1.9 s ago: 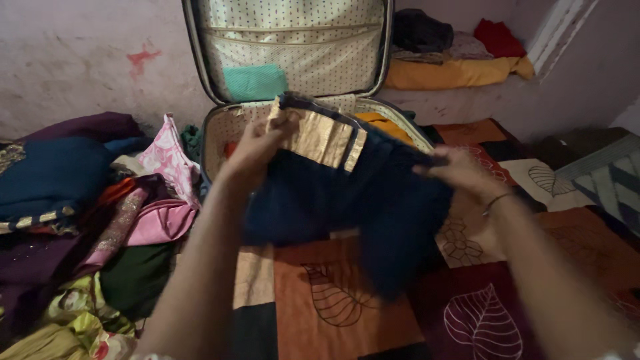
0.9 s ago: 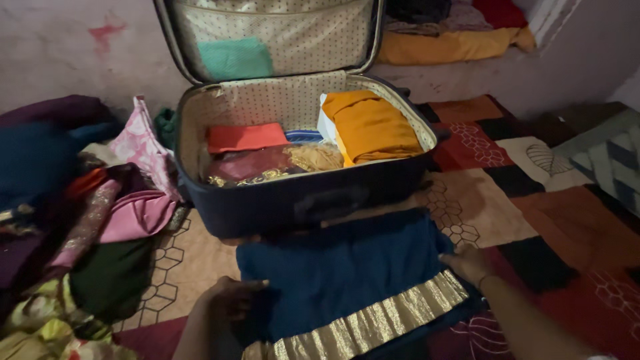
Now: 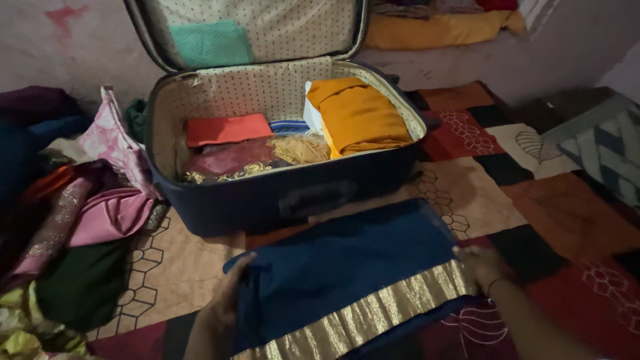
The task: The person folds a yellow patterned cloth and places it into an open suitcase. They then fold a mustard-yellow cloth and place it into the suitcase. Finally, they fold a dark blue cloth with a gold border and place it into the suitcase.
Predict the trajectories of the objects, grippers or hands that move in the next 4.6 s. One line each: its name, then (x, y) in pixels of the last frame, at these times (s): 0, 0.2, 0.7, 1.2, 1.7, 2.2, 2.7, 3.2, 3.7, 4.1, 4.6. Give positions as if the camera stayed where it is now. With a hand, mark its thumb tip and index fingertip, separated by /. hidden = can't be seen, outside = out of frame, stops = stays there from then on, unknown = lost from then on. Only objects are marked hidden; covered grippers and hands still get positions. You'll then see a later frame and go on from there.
dark blue cloth with gold border: (348, 280) (348, 280) (339, 282) (339, 280) (324, 287) (315, 287) (317, 287) (324, 276) (348, 226) (338, 230) (326, 207)
left hand: (252, 257)/(266, 269) (234, 250)/(260, 266) (222, 283)/(245, 294) (240, 278)/(254, 285) (184, 291)/(175, 291) (205, 254)/(208, 244) (230, 267)/(229, 247) (201, 242)/(193, 226) (197, 184)/(183, 172) (166, 254)/(173, 226) (135, 246)/(153, 231)
right hand: (454, 250)/(460, 261) (464, 250)/(467, 259) (439, 259)/(460, 266) (429, 259)/(438, 268) (443, 261)/(453, 268) (400, 229)/(397, 218) (381, 243)/(382, 221) (407, 221)/(409, 201) (480, 196)/(477, 179) (503, 193)/(496, 188) (511, 185)/(493, 173)

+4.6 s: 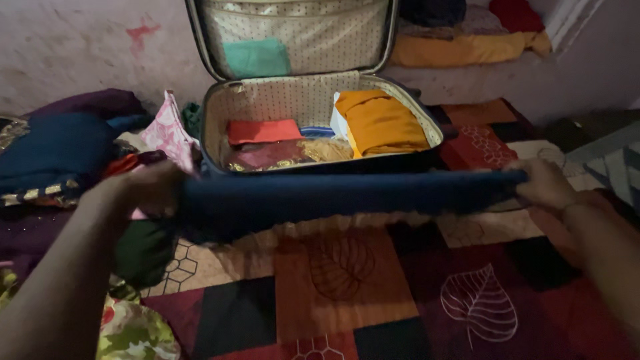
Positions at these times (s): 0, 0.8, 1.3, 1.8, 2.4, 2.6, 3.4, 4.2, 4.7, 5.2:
dark blue cloth with gold border: (345, 198) (355, 278) (355, 274) (361, 275) (362, 270) (368, 275) (355, 273) (361, 273) (357, 272) (359, 284)
left hand: (190, 216)/(203, 207) (334, 260)/(321, 241) (264, 248)/(243, 233) (292, 255)/(277, 237) (355, 237)/(339, 220) (356, 242)/(340, 220) (372, 242)/(354, 224) (249, 262)/(232, 244) (243, 258)/(216, 244) (237, 266)/(218, 280)
right hand: (515, 191)/(499, 180) (356, 264)/(358, 246) (391, 241)/(415, 233) (360, 252)/(372, 234) (386, 220)/(396, 206) (449, 225)/(461, 217) (472, 211)/(484, 211) (295, 259)/(316, 237) (261, 271)/(284, 244) (232, 328)/(259, 287)

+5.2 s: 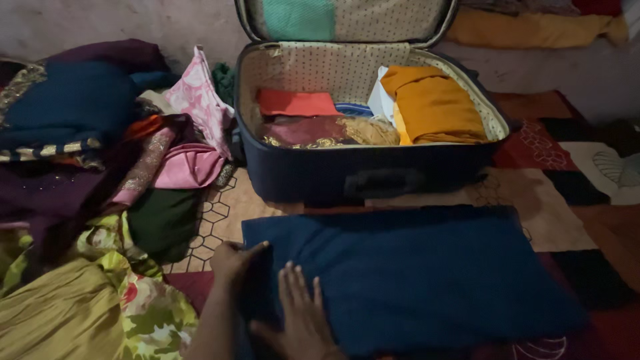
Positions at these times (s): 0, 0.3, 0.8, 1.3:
dark blue cloth with gold border: (400, 280) (400, 283) (399, 280) (440, 278)
left hand: (264, 247)/(242, 259) (260, 254)/(255, 257) (263, 241)/(264, 247) (335, 232)/(343, 208)
right hand: (262, 316)/(290, 272) (271, 352)/(263, 320) (289, 334)/(280, 307) (373, 316)/(366, 306)

